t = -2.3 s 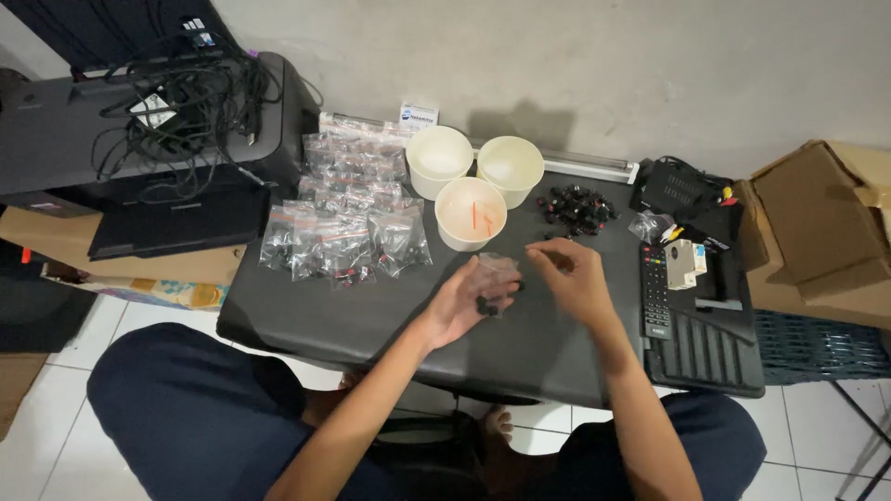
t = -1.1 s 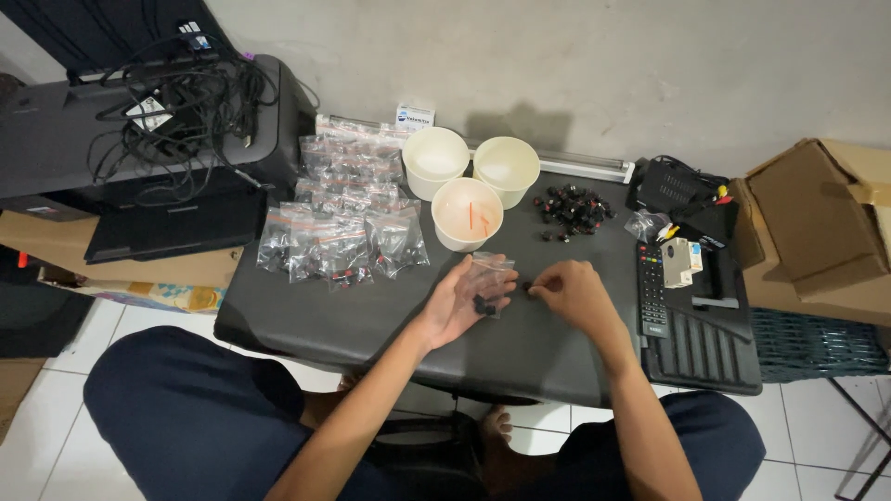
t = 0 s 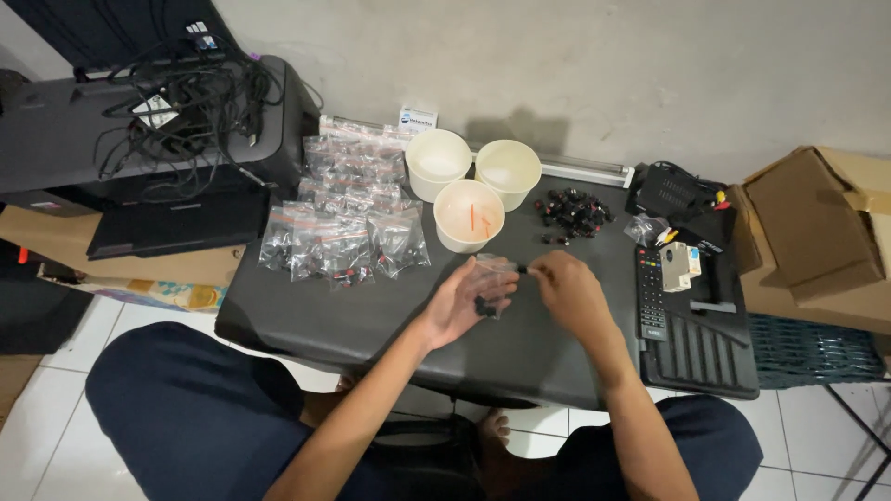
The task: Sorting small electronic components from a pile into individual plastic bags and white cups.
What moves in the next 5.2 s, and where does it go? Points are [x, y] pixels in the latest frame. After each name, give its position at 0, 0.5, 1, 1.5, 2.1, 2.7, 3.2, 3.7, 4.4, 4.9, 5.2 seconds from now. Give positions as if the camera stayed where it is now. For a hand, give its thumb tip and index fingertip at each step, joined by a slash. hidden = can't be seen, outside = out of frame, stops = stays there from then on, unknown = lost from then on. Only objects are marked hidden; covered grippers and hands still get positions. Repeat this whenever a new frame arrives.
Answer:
clear zip bag with black components: [490, 285] [494, 282] [488, 282] [498, 282] [501, 285] [497, 283] [519, 273] [517, 274] [483, 281] [456, 280] [441, 263]
small black component: hidden hidden [519, 279] [511, 257] hidden hidden hidden hidden hidden hidden hidden
left hand: [475, 255]/[506, 260] [475, 255]/[512, 271] [466, 253]/[500, 254] [476, 254]/[508, 261] [474, 252]/[508, 260] [481, 258]/[501, 260] [493, 261]/[500, 260] [502, 276]/[495, 251] [497, 282]/[489, 256] [475, 258]/[475, 252] [466, 255]/[468, 250]
right hand: [534, 269]/[533, 269] [529, 256]/[520, 253] [522, 281]/[521, 277] [522, 260]/[521, 257] [516, 263]/[510, 251] [503, 278]/[505, 280] [516, 266]/[508, 272] [515, 264]/[519, 276] [494, 280]/[494, 274] [498, 265]/[496, 264] [491, 260]/[491, 259]

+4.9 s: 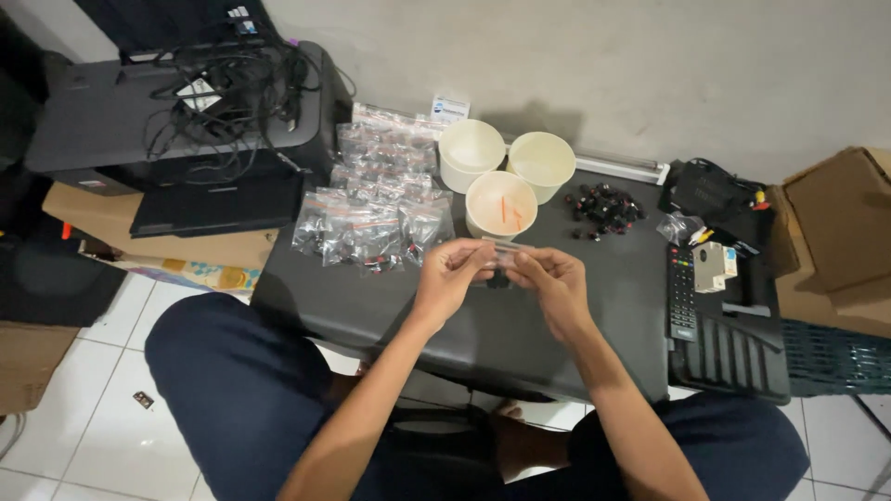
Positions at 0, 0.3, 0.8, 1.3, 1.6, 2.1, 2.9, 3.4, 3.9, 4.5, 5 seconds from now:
clear zip bag with black components: [500, 263] [496, 255] [490, 260] [436, 255] [445, 241] [293, 249] stops
empty clear zip bag: hidden hidden hidden hidden hidden hidden hidden [506, 174] [526, 211] [526, 225] [514, 251]
left hand: [494, 249]/[494, 243] [485, 247]/[488, 242] [488, 258]/[487, 251] [421, 237]/[430, 229] [418, 219]/[412, 202] [482, 226]/[488, 209] [478, 201]/[476, 197] [483, 188]/[481, 174] [507, 217]/[479, 217] [505, 255]/[495, 225] [492, 261]/[482, 224]
right hand: [517, 257]/[514, 256] [510, 251]/[509, 251] [495, 259]/[493, 259] [452, 243]/[450, 236] [464, 227]/[462, 219] [511, 205]/[511, 198] [511, 201]/[502, 195] [526, 166]/[528, 163] [556, 189]/[550, 188] [559, 211]/[550, 214] [549, 227]/[538, 229]

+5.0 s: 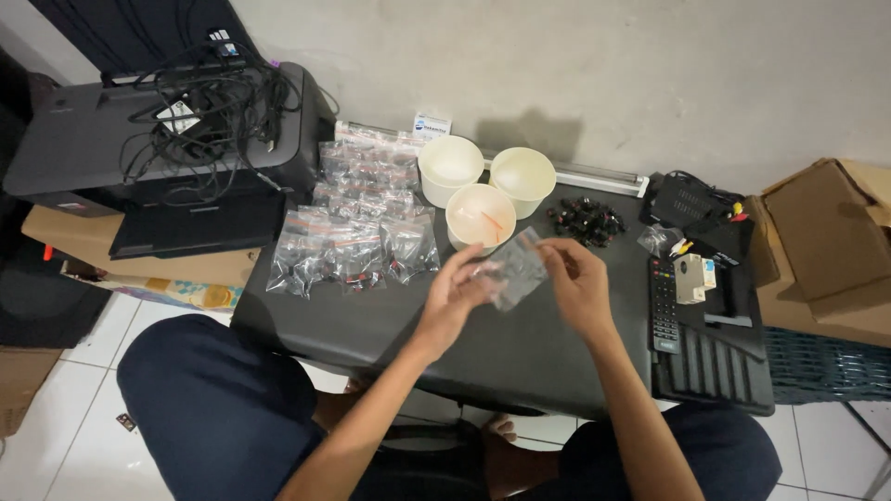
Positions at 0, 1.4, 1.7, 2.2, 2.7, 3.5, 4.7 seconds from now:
empty clear zip bag: [512, 270] [487, 297] [485, 294] [487, 285] [489, 288] [489, 285] [495, 294]
left hand: [491, 281]/[481, 243] [470, 277]/[507, 286] [465, 277]/[505, 290] [490, 285]/[491, 270] [482, 292]/[481, 272] [507, 296]/[505, 268] [521, 314]/[512, 266]
right hand: [548, 246]/[537, 248] [499, 295]/[501, 276] [503, 289]/[501, 273] [516, 280]/[512, 270] [498, 299]/[499, 286] [504, 294]/[504, 284] [503, 318]/[502, 299]

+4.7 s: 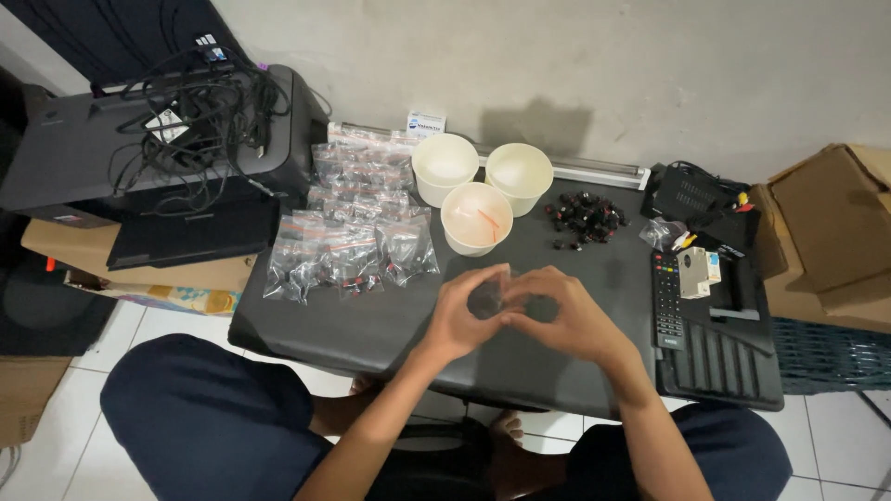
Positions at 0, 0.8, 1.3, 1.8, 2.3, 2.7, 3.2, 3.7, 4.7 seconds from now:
empty clear zip bag: [491, 296] [490, 327] [500, 330] [490, 301] [486, 298] stops
small black component: [558, 244] [558, 244] [558, 244] [558, 244] [553, 263] [539, 301] [527, 315] stops
small black component: [575, 246] [575, 246] [575, 246] [575, 246] [575, 246] [575, 246] [579, 251] [582, 255] [526, 298]
left hand: [518, 316]/[509, 266] [499, 285]/[519, 285] [501, 301]/[526, 305] [471, 267]/[513, 272] stops
right hand: [499, 321]/[498, 301] [499, 343]/[507, 329] [495, 339]/[517, 331] [556, 261]/[560, 251] [551, 267]/[556, 259] [532, 305]/[542, 300] [564, 264]/[574, 248] [573, 254]/[578, 243] [527, 296]/[524, 293]

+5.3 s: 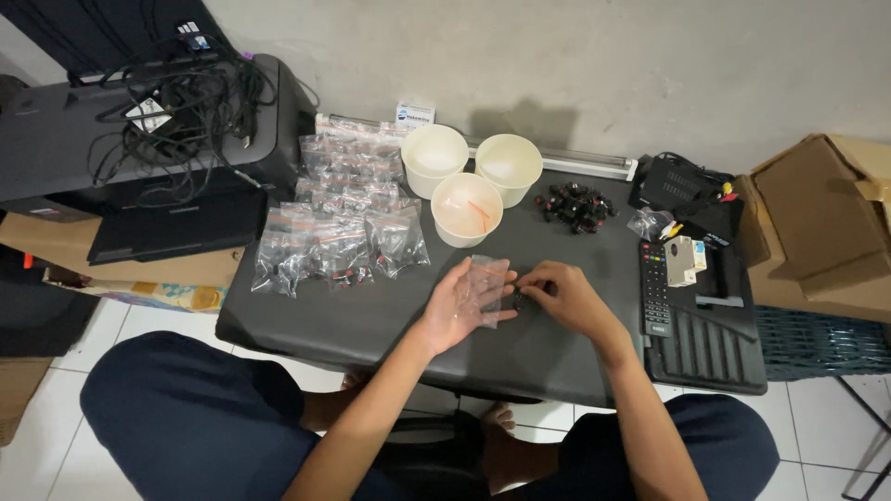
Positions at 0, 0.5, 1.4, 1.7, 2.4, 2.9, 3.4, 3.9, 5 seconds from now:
empty clear zip bag: [483, 291] [483, 291] [483, 293] [482, 293] [483, 291] [486, 292] [488, 287] [473, 287] [465, 281]
small black component: hidden hidden [603, 241] [582, 256] [535, 300] [531, 298] [532, 289] stops
left hand: [471, 255]/[507, 263] [474, 256]/[507, 262] [470, 259]/[505, 265] [470, 259]/[506, 264] [470, 257]/[507, 268] [472, 255]/[510, 268] [478, 255]/[508, 255] [457, 252]/[493, 253] [451, 246]/[488, 251]
right hand: [523, 288]/[517, 287] [523, 292]/[518, 290] [591, 236]/[600, 229] [584, 266]/[583, 254] [537, 311]/[536, 294] [532, 307]/[530, 294] [534, 295]/[532, 280] [580, 255]/[595, 230] [589, 261]/[605, 255]

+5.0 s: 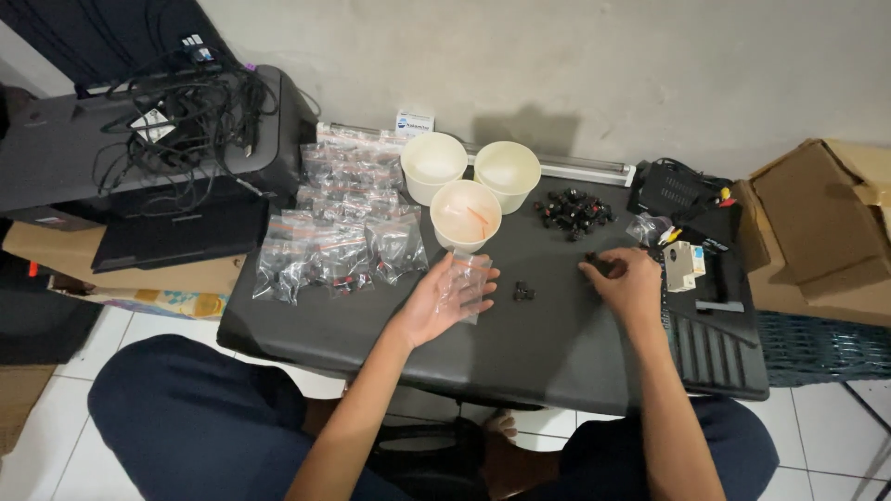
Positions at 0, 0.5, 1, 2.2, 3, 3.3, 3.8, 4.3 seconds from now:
small black component: [590, 259] [575, 255] [516, 274] [524, 287] stops
small black component: hidden hidden hidden hidden [580, 233] [582, 239] [561, 266] [539, 278]
right hand: [587, 266]/[604, 259] [581, 257]/[583, 256] [517, 269]/[517, 266] [518, 264]/[522, 261] [587, 244]/[583, 229] [582, 249]/[593, 241] [557, 274]/[566, 265] [541, 281]/[539, 273]

